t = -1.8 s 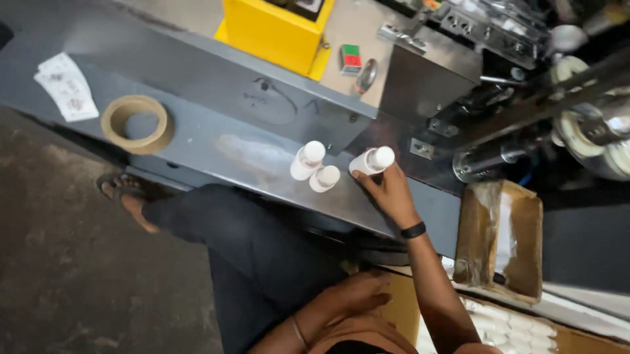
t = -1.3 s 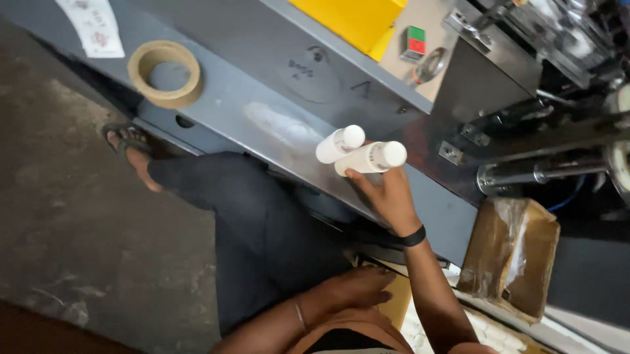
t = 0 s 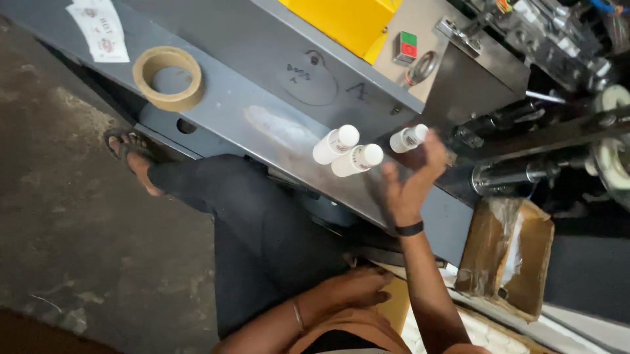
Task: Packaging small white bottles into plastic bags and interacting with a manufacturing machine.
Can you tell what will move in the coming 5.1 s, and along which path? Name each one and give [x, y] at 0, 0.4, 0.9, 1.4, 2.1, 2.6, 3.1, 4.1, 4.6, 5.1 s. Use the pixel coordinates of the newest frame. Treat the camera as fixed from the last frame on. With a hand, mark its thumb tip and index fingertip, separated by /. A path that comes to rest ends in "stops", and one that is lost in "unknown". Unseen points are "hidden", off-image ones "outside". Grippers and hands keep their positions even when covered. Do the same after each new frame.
stack of white paper cups: [355, 160] [377, 156] [368, 164] [371, 159] [370, 164] [370, 157] [368, 160] [368, 160] [368, 160] [382, 157]
clear plastic bag: hidden hidden hidden hidden hidden hidden [508, 220] [382, 219] [323, 215] [385, 149]
left hand: [388, 298]/[390, 281] [388, 298]/[389, 282] [390, 296]/[392, 278] [392, 295]/[390, 281] [390, 293]/[393, 275] [391, 294]/[394, 277] [393, 293]/[393, 282] [390, 227]/[375, 230] [349, 240]/[344, 247] [363, 188]/[371, 176]
right hand: [381, 159]/[423, 135] [358, 166]/[400, 137] [358, 179]/[379, 155] [365, 168]/[392, 141] [366, 177]/[379, 156] [357, 174]/[375, 149] [517, 224]/[520, 221] [381, 241]/[391, 235] [351, 249]/[354, 246] [398, 157]/[397, 145]

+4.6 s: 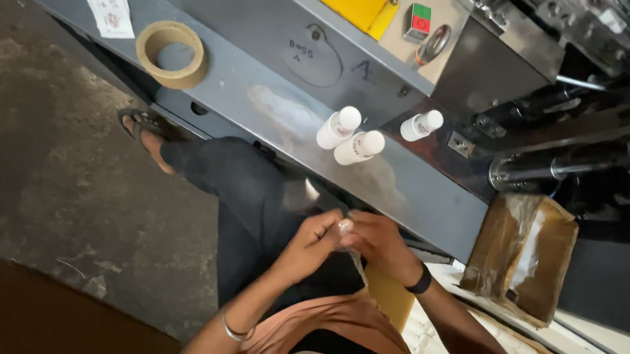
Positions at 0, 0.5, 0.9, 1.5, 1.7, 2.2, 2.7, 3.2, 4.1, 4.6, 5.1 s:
stack of white paper cups: [358, 148] [378, 140] [363, 199] [338, 225] [330, 221] outside hidden hidden hidden hidden hidden
stack of white paper cups: hidden hidden hidden hidden hidden hidden hidden [421, 135] [359, 142] stops
clear plastic bag: [317, 200] [382, 131] [374, 194] [337, 229] [331, 221] outside hidden hidden hidden hidden hidden
left hand: [342, 226]/[337, 233] [358, 173]/[367, 161] [332, 209]/[328, 196] [356, 216]/[354, 193] [301, 202]/[307, 196] [417, 272]/[415, 267] [368, 231]/[360, 230] [364, 234]/[356, 232] stops
right hand: [344, 236]/[348, 233] [398, 141]/[397, 129] [331, 245]/[340, 231] [362, 212]/[354, 200] [560, 205]/[552, 181] outside outside [408, 141]/[429, 121] [444, 171]/[484, 140] unknown

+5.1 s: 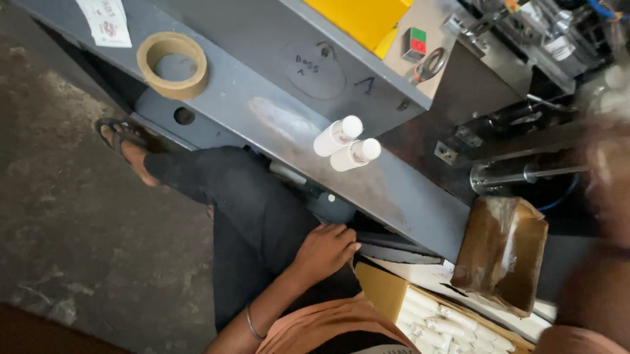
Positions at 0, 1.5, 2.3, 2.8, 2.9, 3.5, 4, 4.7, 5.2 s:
stack of white paper cups: [354, 154] [354, 154] [354, 154] [354, 154] [354, 154] [364, 151] [380, 151] [366, 164] [386, 159]
short stack of white paper cups: [608, 93] [375, 146] [383, 135] [396, 137] stops
right hand: [485, 152]/[509, 115] [363, 161]/[382, 133] [367, 145]/[386, 127] [392, 142]/[414, 126] [394, 145]/[426, 130] [346, 165]/[378, 130] [358, 161]/[382, 129] [363, 176]/[378, 155] [373, 167]/[391, 145]

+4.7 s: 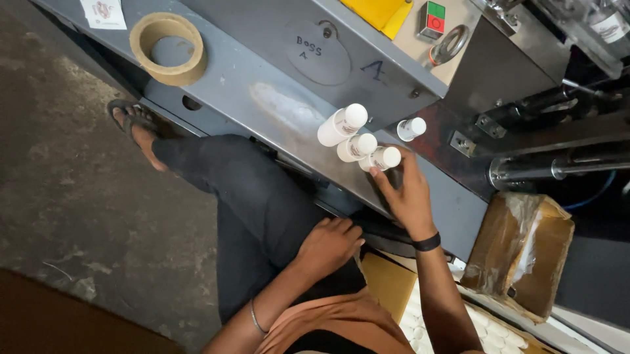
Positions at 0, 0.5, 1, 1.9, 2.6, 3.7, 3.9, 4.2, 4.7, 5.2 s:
stack of white paper cups: [376, 157] [397, 153] [361, 143] [361, 143] [361, 143] [361, 143] [361, 143] [361, 143] [371, 136] [347, 191]
clear plastic bag: hidden hidden hidden [442, 191] [361, 220] [314, 210] [314, 193] [312, 236] [398, 173] [354, 188]
clear plastic bag: hidden hidden hidden hidden [399, 198] [455, 142] stops
left hand: [362, 244]/[354, 237] [361, 244]/[353, 238] [361, 245]/[353, 239] [398, 240]/[392, 207] [363, 216]/[341, 224] [325, 252]/[297, 213] [310, 229]/[307, 212] [320, 244]/[329, 248] [358, 169]/[369, 155] [326, 215]/[328, 198]
right hand: [372, 170]/[389, 148] [383, 161]/[402, 138] [421, 176]/[447, 150] [465, 200]/[476, 203] [424, 183]/[431, 184] [322, 267]/[326, 251] [330, 253]/[325, 250] [327, 254]/[331, 252] [401, 138]/[403, 124] [352, 221]/[355, 213]

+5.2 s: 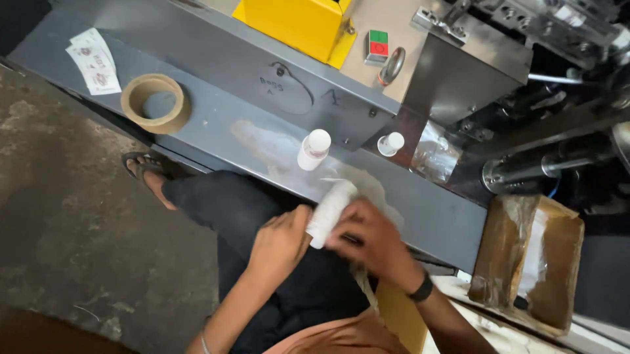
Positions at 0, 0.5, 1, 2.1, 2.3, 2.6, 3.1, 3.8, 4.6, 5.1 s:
stack of white paper cups: [331, 211] [304, 254] [247, 245] hidden hidden hidden hidden hidden hidden hidden
stack of white paper cups: hidden hidden hidden [402, 172] [354, 186] [383, 153] [325, 175] stops
clear plastic bag: [333, 208] [300, 250] [248, 244] hidden hidden hidden hidden hidden hidden hidden
left hand: [311, 236]/[310, 220] [309, 248]/[308, 220] [240, 232]/[251, 227] [347, 264]/[346, 264] [343, 264]/[343, 263] [343, 262]/[342, 261] [342, 263]/[342, 262] [368, 264]/[356, 254] [375, 292]/[371, 280] [367, 265]/[371, 255]
right hand: [332, 240]/[334, 232] [310, 235]/[309, 220] outside [402, 185]/[424, 163] [349, 193]/[358, 170] [367, 165]/[386, 145] [328, 190]/[345, 156] [368, 50]/[377, 71] [360, 62]/[369, 72] [358, 59]/[365, 63]

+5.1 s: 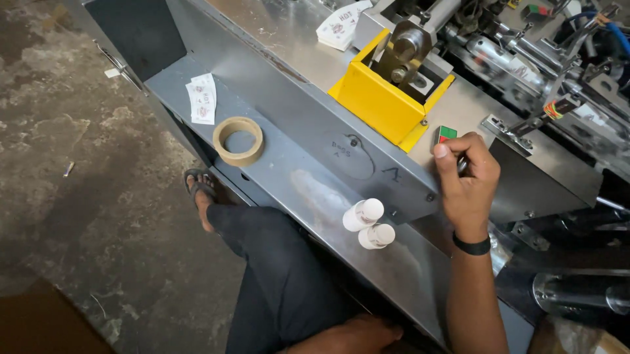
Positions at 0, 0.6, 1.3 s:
left hand: [390, 346]/[397, 336] [397, 353]/[401, 348] [323, 25]/[310, 22]

